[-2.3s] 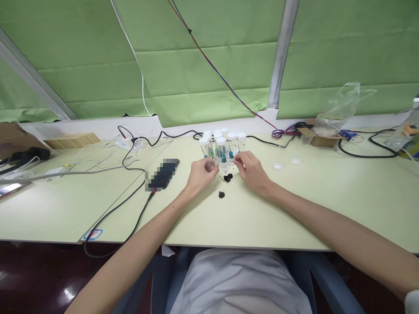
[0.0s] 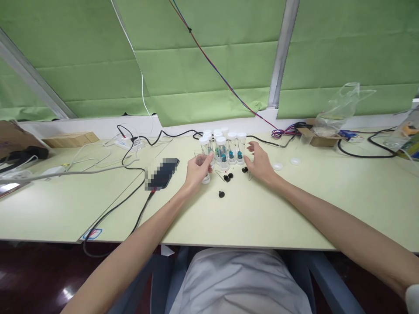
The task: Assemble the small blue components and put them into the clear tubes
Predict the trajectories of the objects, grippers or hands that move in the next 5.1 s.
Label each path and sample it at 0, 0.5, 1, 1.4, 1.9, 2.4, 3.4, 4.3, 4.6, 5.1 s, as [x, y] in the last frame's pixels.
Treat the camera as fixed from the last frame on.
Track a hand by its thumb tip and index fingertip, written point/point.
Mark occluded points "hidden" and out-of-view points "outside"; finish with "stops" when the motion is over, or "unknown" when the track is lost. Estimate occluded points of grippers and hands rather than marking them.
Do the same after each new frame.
white tube cap: hidden hidden hidden hidden hidden [248, 156] [246, 154] [249, 131] [219, 131] [204, 149]
left hand: [214, 152]/[211, 163] [215, 153]/[212, 163] [216, 154]/[212, 164] [216, 154]/[212, 165] [217, 154]/[213, 165] [217, 154]/[213, 165] [216, 154]/[213, 165] [218, 155]/[213, 164] [219, 158]/[215, 165] [213, 166]/[210, 169]
right hand: [245, 156]/[247, 144] [251, 158]/[246, 146] [245, 157]/[234, 155] [248, 159]/[232, 158] [251, 157]/[239, 154] [253, 157]/[242, 156] [244, 157]/[237, 155] [251, 134]/[247, 132] [224, 133]/[214, 128] [214, 154]/[206, 157]

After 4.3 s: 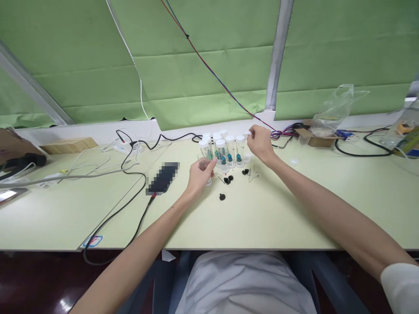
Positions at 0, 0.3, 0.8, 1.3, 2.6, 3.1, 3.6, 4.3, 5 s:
clear tube with blue component: [205, 169] [206, 168] [206, 166] [206, 167] [212, 169] [212, 172] [215, 173] stops
white tube cap: [247, 133] [218, 133] [205, 152] [203, 150] [213, 156] [213, 159] hidden hidden hidden
left hand: [218, 158]/[213, 166] [219, 161]/[215, 168] [213, 168]/[211, 171] [211, 167]/[209, 167] [221, 168]/[216, 165] [220, 169]/[214, 175] [221, 174]/[218, 174] stops
right hand: [250, 136]/[246, 134] [224, 135]/[214, 131] [214, 156]/[206, 160] [212, 163]/[195, 152] [215, 159]/[214, 161] [203, 158]/[214, 160] [214, 156]/[218, 164] [215, 157]/[219, 166] [217, 160]/[220, 169]

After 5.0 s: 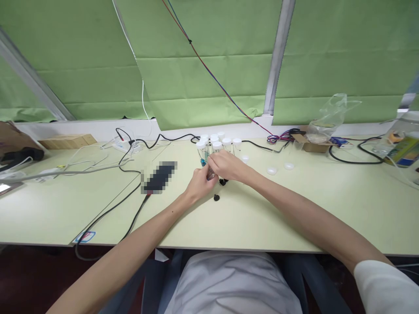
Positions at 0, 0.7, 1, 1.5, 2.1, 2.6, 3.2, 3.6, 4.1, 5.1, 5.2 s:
clear tube with blue component: [210, 174] [205, 169] [203, 169] [195, 163] [189, 162] stops
white tube cap: hidden [208, 153] [204, 153] [193, 149] [188, 149] stops
empty clear tube: [274, 161] [274, 161] [274, 161] [274, 161] [274, 161] [274, 161] [274, 159] [271, 160] [262, 156] stops
left hand: [215, 176]/[212, 176] [218, 166]/[213, 169] [216, 165]/[211, 168] [204, 155]/[200, 162] [200, 156]/[194, 159] [193, 152]/[179, 149] [216, 167]/[205, 181] [216, 166]/[204, 180] [222, 179]/[223, 180] [224, 185]/[221, 185] [224, 185]/[221, 186]
right hand: [213, 162]/[216, 171] [210, 165]/[205, 154] [209, 165]/[202, 151] [211, 153]/[204, 144] [210, 153]/[203, 144] [235, 137]/[232, 133] [272, 151]/[270, 145] [273, 150]/[270, 148] [261, 148]/[260, 142] [257, 142]/[259, 136] [256, 141]/[259, 135]

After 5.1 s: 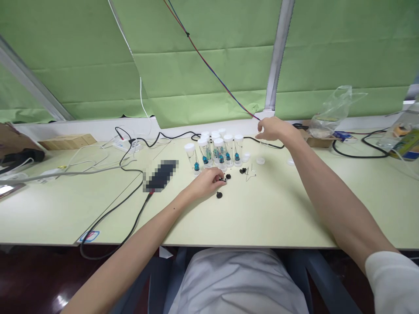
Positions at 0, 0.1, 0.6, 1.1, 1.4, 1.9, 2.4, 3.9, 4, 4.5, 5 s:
small black plastic component: [222, 179] [221, 179] [223, 175] [219, 167] [217, 168] [215, 168] [214, 168] [210, 165] [210, 165] [216, 166] [213, 162]
left hand: [225, 182]/[223, 182] [226, 182]/[223, 183] [225, 177]/[221, 177] [222, 170]/[221, 168] [222, 169]/[223, 168] [222, 168]/[223, 169] [217, 170]/[219, 169] [215, 167]/[214, 164] [215, 166]/[214, 164] [220, 169]/[220, 165] [217, 164]/[216, 160]
right hand: [258, 138]/[260, 132] [258, 136]/[260, 131] [245, 124]/[252, 123] [233, 170]/[233, 169] [232, 176]/[231, 174] [230, 177]/[228, 178] [226, 175]/[225, 177] [229, 177]/[226, 181] [228, 176]/[225, 179] [226, 180]/[224, 182] [229, 175]/[227, 179]

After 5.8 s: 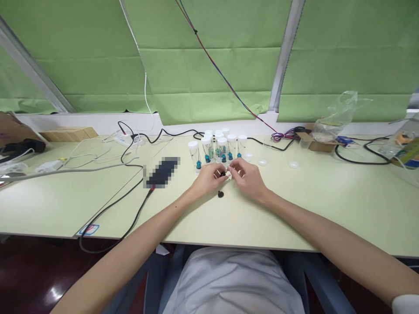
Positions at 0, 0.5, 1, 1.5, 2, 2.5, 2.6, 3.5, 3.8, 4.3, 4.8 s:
left hand: [229, 175]/[227, 175] [230, 178]/[229, 178] [230, 176]/[229, 176] [229, 177]/[230, 176] [229, 177]/[230, 175] [231, 171]/[226, 170] [230, 169]/[226, 168] [230, 169]/[226, 165] [230, 171]/[227, 169] [232, 173]/[223, 175] [235, 175]/[229, 175]
right hand: [231, 168]/[230, 169] [230, 168]/[230, 169] [230, 168]/[230, 169] [230, 169]/[230, 171] [230, 168]/[230, 171] [233, 164]/[231, 164] [236, 162]/[233, 163] [228, 177]/[228, 180] [228, 175]/[229, 178] [231, 167]/[232, 172] [230, 167]/[232, 172]

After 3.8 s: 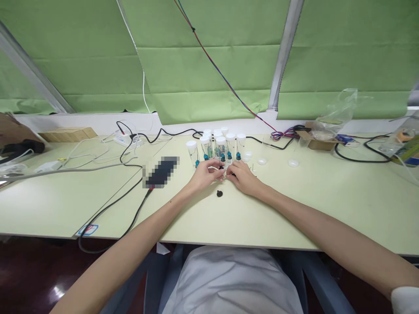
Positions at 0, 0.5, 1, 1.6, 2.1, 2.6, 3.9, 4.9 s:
small black plastic component: [221, 167] [221, 169] [224, 170] [227, 174] stops
left hand: [229, 170]/[226, 168] [231, 172]/[222, 175] [234, 174]/[228, 175] [235, 180]/[231, 174] stops
right hand: [227, 175]/[228, 178] [230, 166]/[231, 171] [229, 166]/[231, 171] [230, 165]/[232, 170] [231, 165]/[234, 171] [230, 168]/[231, 174] [230, 169]/[233, 176] [247, 165]/[248, 167]

